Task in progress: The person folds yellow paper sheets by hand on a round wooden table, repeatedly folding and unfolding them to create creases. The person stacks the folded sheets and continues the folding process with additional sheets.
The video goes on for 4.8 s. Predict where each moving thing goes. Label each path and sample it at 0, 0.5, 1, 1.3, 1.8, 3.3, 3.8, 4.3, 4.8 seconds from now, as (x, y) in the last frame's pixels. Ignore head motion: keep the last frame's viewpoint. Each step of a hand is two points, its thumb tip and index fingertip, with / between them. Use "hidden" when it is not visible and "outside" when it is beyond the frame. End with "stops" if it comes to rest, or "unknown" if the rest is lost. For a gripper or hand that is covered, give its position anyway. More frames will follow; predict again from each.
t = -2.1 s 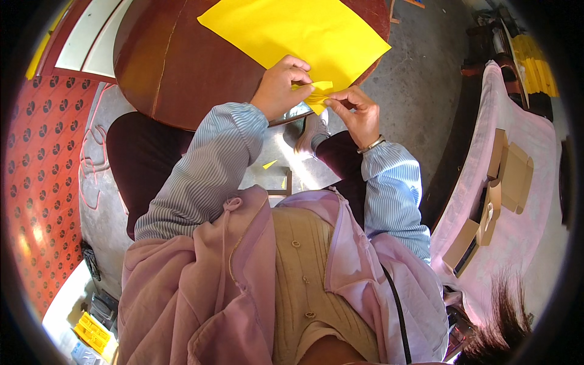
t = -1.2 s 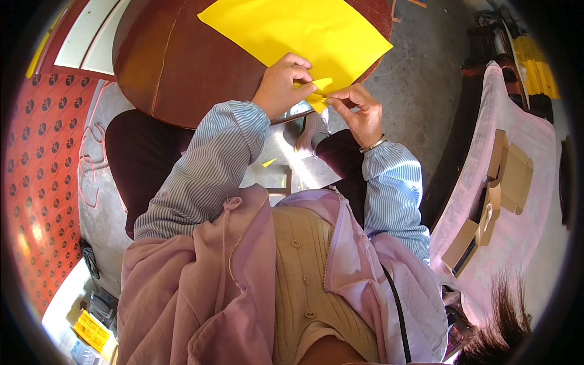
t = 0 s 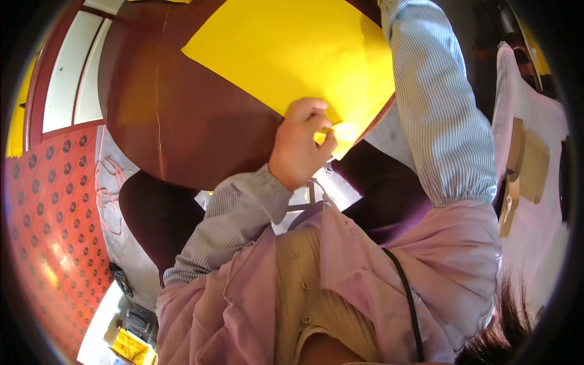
bunch of yellow paper sheets: (297, 57) (309, 63) stops
left hand: (330, 132)/(325, 127) (319, 124)/(313, 119) (314, 130)/(313, 123) (310, 136)/(314, 126) (318, 128)/(314, 121) (315, 132)/(314, 122) (318, 130)/(315, 121) (318, 128)/(316, 119) (314, 133)/(315, 123)
right hand: outside (342, 152)/(335, 145) (335, 145)/(336, 138) stops

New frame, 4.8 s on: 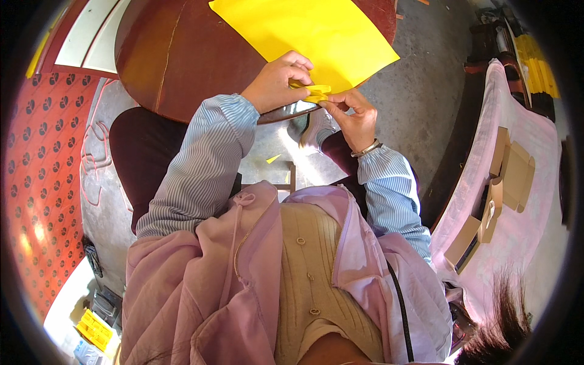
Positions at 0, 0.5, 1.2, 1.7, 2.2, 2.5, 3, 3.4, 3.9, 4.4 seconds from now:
bunch of yellow paper sheets: (307, 35) (306, 35) (307, 36) (306, 36) (304, 34) (298, 26) (301, 26) (313, 32) stops
left hand: (305, 93)/(307, 86) (309, 90)/(308, 84) (309, 89)/(308, 84) (306, 91)/(308, 86) (308, 101)/(311, 91) (312, 107)/(316, 97) (315, 107)/(313, 98) (310, 94)/(305, 86) (304, 87)/(299, 80) (301, 86)/(300, 80)
right hand: (323, 105)/(328, 98) (323, 108)/(327, 101) (321, 108)/(323, 101) (322, 106)/(327, 101) (325, 105)/(330, 100) (355, 2)/outside outside (346, 98)/(347, 92) (318, 111)/(320, 103) (318, 101)/(319, 94)

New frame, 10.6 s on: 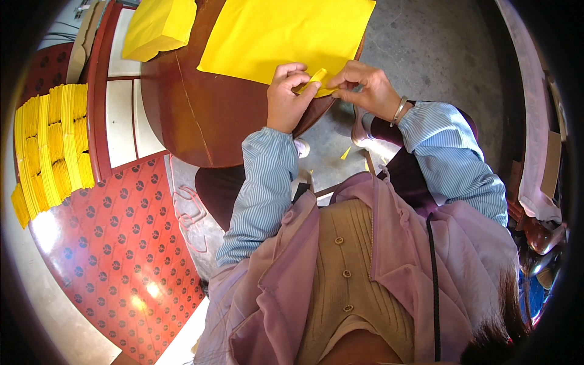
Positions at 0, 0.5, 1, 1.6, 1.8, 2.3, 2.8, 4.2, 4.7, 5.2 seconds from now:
bunch of yellow paper sheets: (287, 37) (287, 37) (288, 37) (288, 37) (288, 37) (288, 37) (288, 37) (286, 43) (274, 36) (265, 60)
left hand: (317, 85)/(310, 80) (314, 88)/(310, 81) (316, 85)/(309, 81) (315, 89)/(310, 82) (317, 87)/(310, 82) (315, 88)/(309, 81) (309, 94)/(310, 82) (323, 97)/(317, 84) (333, 95)/(327, 85) (323, 78)/(320, 66)
right hand: (337, 95)/(335, 84) (334, 91)/(336, 84) (336, 92)/(335, 83) (334, 91)/(335, 82) (336, 94)/(333, 78) (335, 92)/(336, 84) (333, 92)/(336, 83) (339, 94)/(343, 87) (343, 91)/(334, 75) (356, 66)/(342, 59)

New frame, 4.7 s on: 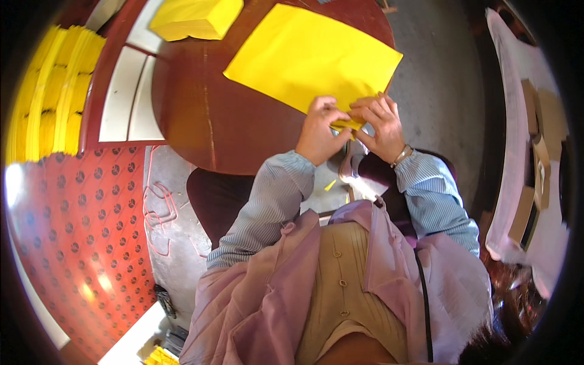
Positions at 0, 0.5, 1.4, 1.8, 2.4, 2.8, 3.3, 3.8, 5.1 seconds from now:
bunch of yellow paper sheets: (312, 61) (294, 80) (298, 98) (295, 101) (296, 101) (299, 100) (300, 93) (302, 95) (304, 96)
flat stack of yellow paper: hidden (294, 82) (289, 55) stops
left hand: (347, 130)/(345, 119) (343, 113)/(343, 102) (234, 102)/(211, 82) (234, 104)/(206, 85) (234, 107)/(214, 81) (259, 102)/(259, 79) (300, 86)/(279, 63) (267, 93)/(242, 71) (236, 134)/(228, 118)
right hand: (358, 129)/(356, 113) (373, 109)/(363, 100) (373, 68)/(374, 65) (359, 83)/(369, 54) (359, 86)/(369, 56) (359, 82)/(368, 51) (301, 85)/(297, 56) (344, 81)/(352, 59) (324, 69)/(323, 58)

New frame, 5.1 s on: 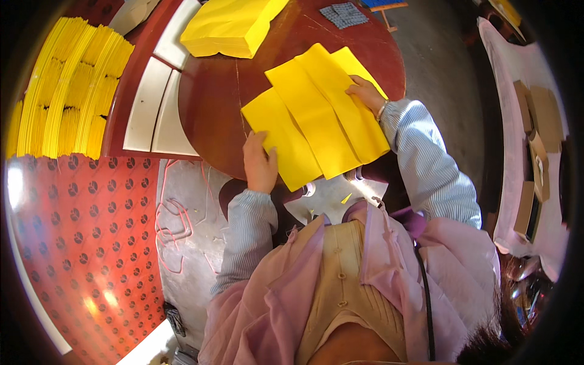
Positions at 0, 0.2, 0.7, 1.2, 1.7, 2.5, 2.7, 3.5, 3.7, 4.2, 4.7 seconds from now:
bunch of yellow paper sheets: (327, 114) (341, 99) (324, 116) (323, 120) (329, 112) (326, 120) (331, 118) (327, 122) (325, 122) (327, 120) (330, 118)
left hand: (268, 147)/(261, 132) (273, 129)/(269, 110) (241, 95)/(249, 91) (262, 109)/(256, 98) (269, 115)/(266, 93) (252, 105)/(252, 104) (274, 97)/(276, 83) (306, 118)/(305, 88) (302, 116)/(297, 87) stops
right hand: (345, 89)/(342, 79) (362, 82)/(361, 75) (328, 95)/(317, 89) (358, 92)/(349, 86) (378, 82)/(376, 70) (381, 79)/(371, 76) (380, 79)/(372, 75) (326, 109)/(333, 84) (324, 110)/(333, 83) (335, 109)/(347, 82) (397, 137)/(386, 110)

